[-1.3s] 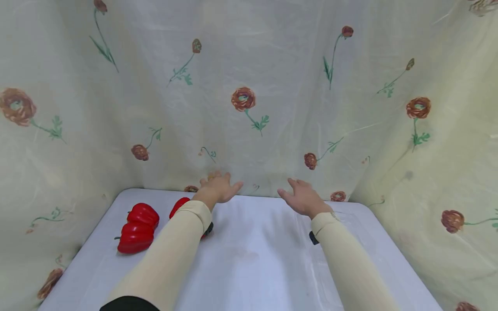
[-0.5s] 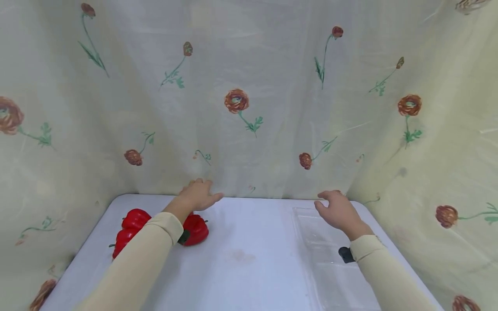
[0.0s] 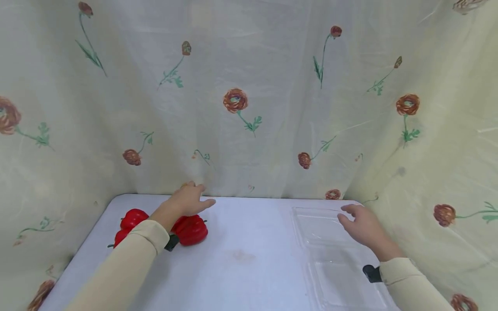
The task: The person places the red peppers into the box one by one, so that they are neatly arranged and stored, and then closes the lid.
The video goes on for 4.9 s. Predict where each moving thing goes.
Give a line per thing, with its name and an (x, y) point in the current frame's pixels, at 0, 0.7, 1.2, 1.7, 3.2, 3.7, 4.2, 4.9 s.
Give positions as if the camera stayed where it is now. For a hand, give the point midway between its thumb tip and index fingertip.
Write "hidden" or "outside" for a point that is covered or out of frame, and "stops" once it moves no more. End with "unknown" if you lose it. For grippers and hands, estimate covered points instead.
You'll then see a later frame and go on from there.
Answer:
red bell pepper: (191, 231) (191, 231) (191, 231) (190, 234) (229, 231) (275, 244) (297, 256) (301, 263)
clear plastic hinged box: (336, 252) (336, 252) (336, 252) (336, 252) (298, 250) (286, 250) (281, 250) (278, 249)
left hand: (217, 193) (211, 210) (210, 217) (208, 224) (243, 223) (284, 235) (306, 249) (310, 256)
right hand: (340, 208) (375, 233) (380, 249) (379, 256) (340, 249) (328, 249) (325, 249) (323, 249)

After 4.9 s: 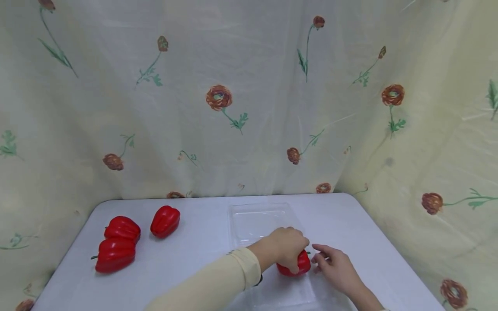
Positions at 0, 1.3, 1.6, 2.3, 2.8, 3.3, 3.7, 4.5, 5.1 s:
red bell pepper: (165, 222) (165, 222) (165, 222) (165, 222) (165, 222) (164, 223) (171, 220) (206, 210) (250, 232)
left hand: (302, 253) (286, 234) (266, 218) (223, 204) (203, 206) (190, 212) (193, 210) (225, 205) (266, 227)

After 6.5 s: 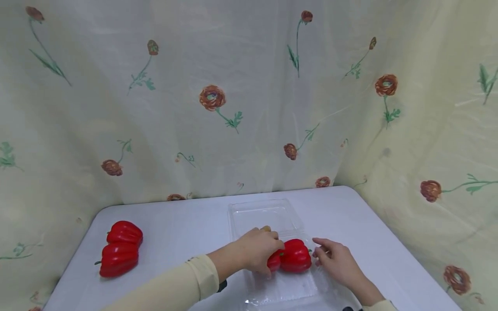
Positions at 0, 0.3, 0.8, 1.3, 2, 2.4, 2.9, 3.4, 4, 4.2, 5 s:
left hand: (281, 256) (278, 256) (278, 257) (267, 245) (234, 224) (220, 218) (204, 212) (180, 215) (152, 223) (149, 227) (154, 229)

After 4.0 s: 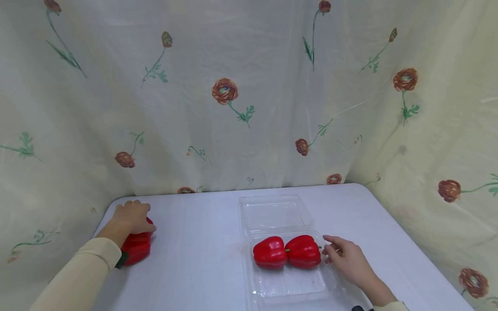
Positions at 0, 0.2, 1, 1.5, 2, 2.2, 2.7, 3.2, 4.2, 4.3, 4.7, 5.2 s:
red bell pepper: (138, 225) (139, 226) (145, 226) (161, 220) (184, 219) (194, 220) (218, 229) (247, 244) (277, 265) (278, 267) (275, 275) (274, 279)
left hand: (163, 216) (160, 220) (165, 222) (180, 215) (203, 214) (212, 215) (235, 225) (261, 239) (293, 263) (293, 264) (291, 272) (289, 268)

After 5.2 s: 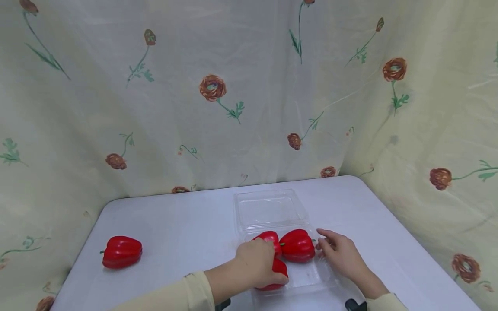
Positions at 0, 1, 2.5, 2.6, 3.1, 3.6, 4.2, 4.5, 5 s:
red bell pepper: (122, 251) (122, 251) (122, 251) (122, 251) (122, 252) (122, 252) (131, 246) (143, 242) (172, 236)
left hand: (282, 263) (272, 252) (165, 229) (162, 230) (148, 242) (143, 244) (151, 239) (162, 235) (188, 230)

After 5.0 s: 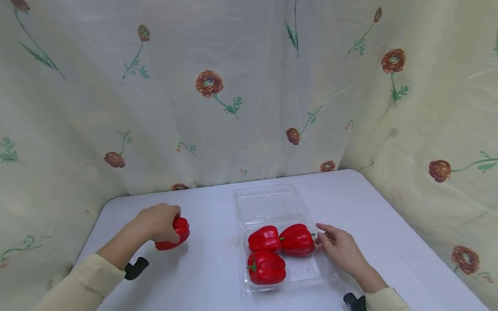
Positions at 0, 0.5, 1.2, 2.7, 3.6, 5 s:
red bell pepper: (171, 233) (194, 225) (235, 220) (305, 252) (306, 265) (302, 263)
left hand: (187, 227) (208, 219) (246, 216) (314, 247) (321, 259) (284, 235)

